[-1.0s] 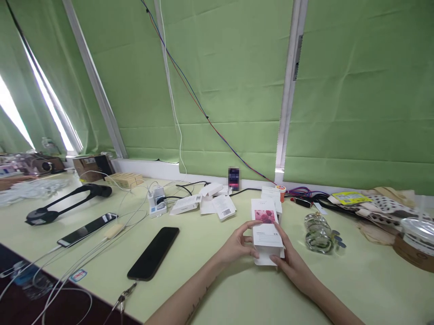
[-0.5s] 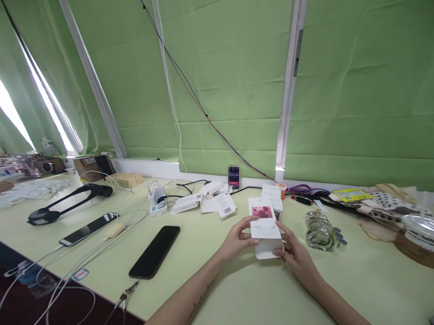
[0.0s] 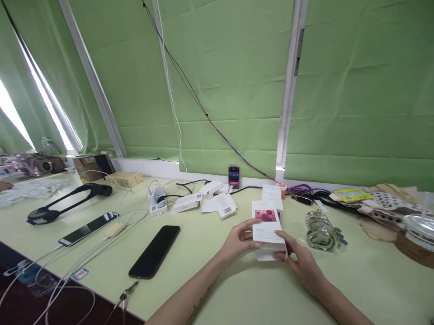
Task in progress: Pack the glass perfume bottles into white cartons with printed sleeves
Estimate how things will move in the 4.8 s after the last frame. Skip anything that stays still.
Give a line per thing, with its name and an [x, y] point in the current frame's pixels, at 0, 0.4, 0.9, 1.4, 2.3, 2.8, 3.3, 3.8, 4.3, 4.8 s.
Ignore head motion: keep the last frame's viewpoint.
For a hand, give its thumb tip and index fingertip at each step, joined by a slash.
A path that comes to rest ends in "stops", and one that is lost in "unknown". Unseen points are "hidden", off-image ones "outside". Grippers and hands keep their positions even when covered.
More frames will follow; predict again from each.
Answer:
white carton with pink flower print: [267, 229] [270, 230] [266, 230] [267, 230] [267, 229] [267, 228] [262, 219] [265, 221] stops
left hand: [262, 248]/[261, 223] [263, 251]/[263, 224] [259, 243]/[260, 216] [263, 253]/[262, 220] [264, 253]/[263, 221] [264, 252]/[262, 220] [261, 243]/[257, 215] [262, 248]/[260, 219] [263, 250]/[262, 221] [264, 251]/[264, 225]
right hand: [279, 251]/[275, 234] [282, 251]/[274, 237] [289, 256]/[274, 229] [282, 250]/[272, 235] [286, 244]/[276, 226] [285, 244]/[275, 227] [277, 254]/[278, 223] [281, 249]/[275, 233] [282, 240]/[280, 222] [279, 242]/[271, 230]

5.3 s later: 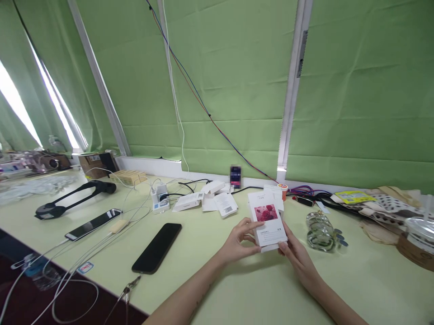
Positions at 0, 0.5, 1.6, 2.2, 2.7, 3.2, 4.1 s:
left hand: [264, 251]/[265, 225] [267, 256]/[265, 224] [264, 248]/[262, 229] [265, 253]/[262, 231] [266, 253]/[262, 231] [264, 253]/[262, 228] [254, 229]/[253, 219]
right hand: [281, 240]/[277, 220] [282, 239]/[280, 218] [279, 245]/[270, 229] [279, 246]/[270, 232] [277, 249]/[270, 233] [280, 246]/[276, 222] [276, 244]/[274, 221]

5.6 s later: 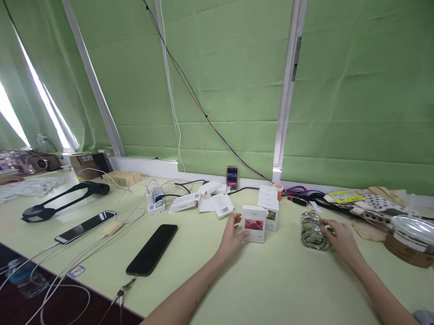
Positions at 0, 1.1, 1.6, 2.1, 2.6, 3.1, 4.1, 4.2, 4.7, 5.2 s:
round glass perfume bottle with pink label: [311, 219] [311, 219] [311, 219] [301, 229] [287, 243] [287, 253] [281, 253] [280, 254] [277, 252] [276, 251]
gold cylindrical bottle cap: hidden hidden hidden hidden hidden hidden [348, 223] [338, 227] [303, 254] [303, 244]
left hand: [248, 232]/[242, 216] [256, 252]/[260, 238] [258, 257]/[265, 245] [257, 258]/[264, 245] [270, 264]/[274, 239] [284, 262]/[284, 242] [281, 259]/[279, 248] [280, 259]/[278, 248] [277, 257]/[275, 246] [276, 257]/[273, 246]

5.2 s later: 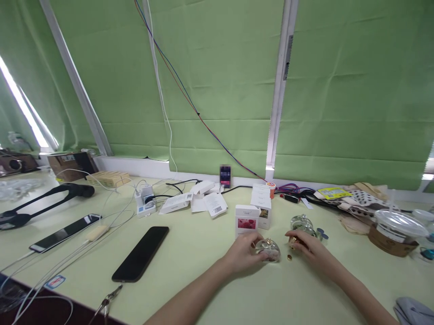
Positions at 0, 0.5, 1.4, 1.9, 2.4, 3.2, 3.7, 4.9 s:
round glass perfume bottle with pink label: [268, 250] [265, 250] [271, 263] [271, 266] [270, 264] [271, 267] [268, 262] [270, 265]
gold cylindrical bottle cap: [294, 242] hidden hidden hidden hidden hidden [297, 256] hidden
small gold spray nozzle: [290, 257] [288, 259] [279, 246] [278, 249] [278, 248] [281, 258] [278, 251] [280, 257]
left hand: [268, 255]/[266, 245] [268, 262]/[267, 247] [272, 259]/[275, 241] [274, 260]/[274, 239] [273, 259]/[273, 240] [273, 266]/[279, 247] [271, 259]/[276, 244] [272, 266]/[279, 248]
right hand: [292, 244]/[284, 240] [290, 254]/[289, 258] [282, 241]/[279, 241] [281, 243]/[278, 244] [281, 246]/[278, 246] [280, 248]/[288, 265] [283, 253]/[277, 249] [284, 252]/[274, 243]

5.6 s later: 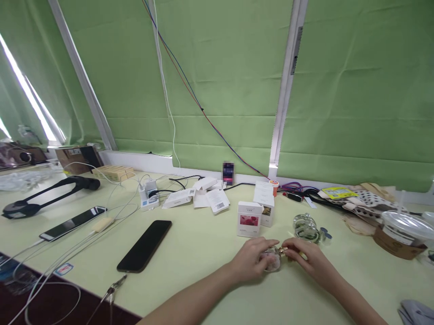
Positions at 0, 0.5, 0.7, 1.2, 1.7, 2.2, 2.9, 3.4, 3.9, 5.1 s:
gold cylindrical bottle cap: hidden hidden hidden hidden hidden hidden [300, 252] [292, 231] [282, 241] [275, 238]
small gold spray nozzle: [283, 251] [284, 249] [284, 250] [284, 252] [282, 251] [284, 250] [278, 241] [279, 243] hidden hidden
left hand: [273, 259]/[280, 243] [274, 259]/[280, 244] [273, 259]/[279, 243] [275, 261]/[282, 245] [274, 261]/[281, 245] [273, 260]/[280, 245] [274, 255]/[276, 241] [277, 259]/[278, 245] [276, 261]/[278, 245] [274, 258]/[272, 225]
right hand: [286, 249]/[283, 253] [284, 249]/[279, 248] [285, 250]/[280, 246] [288, 244]/[283, 253] [285, 247]/[284, 256] [286, 250]/[283, 250] [297, 242]/[295, 244] [296, 233]/[291, 225] [287, 244]/[281, 237] [276, 262]/[272, 231]

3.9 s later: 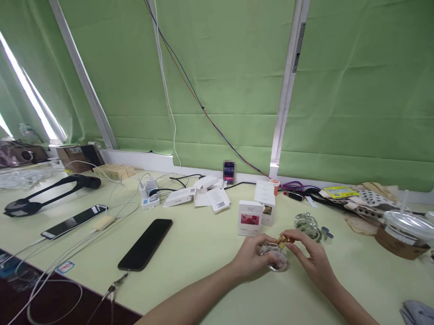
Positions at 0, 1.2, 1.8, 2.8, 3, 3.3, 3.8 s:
white carton with pink flower print: [250, 218] [250, 218] [250, 218] [268, 237] [267, 242] [272, 248] [255, 226]
round glass perfume bottle with pink label: [275, 257] [273, 254] [272, 254] [299, 233] [280, 242] [277, 242] [288, 240]
gold cylindrical bottle cap: [283, 240] [276, 237] [277, 242] [323, 242] [303, 247] [296, 248] [297, 233]
left hand: [277, 260]/[279, 244] [274, 257]/[272, 224] [264, 244]/[264, 221] [254, 237]/[265, 238] [258, 242]/[269, 239] [258, 241]/[268, 236] [248, 227]/[243, 210]
right hand: [288, 243]/[282, 236] [277, 261]/[273, 230] [280, 253]/[275, 235] [303, 240]/[322, 238] [298, 250]/[301, 247] [294, 253]/[294, 251] [297, 241]/[295, 225]

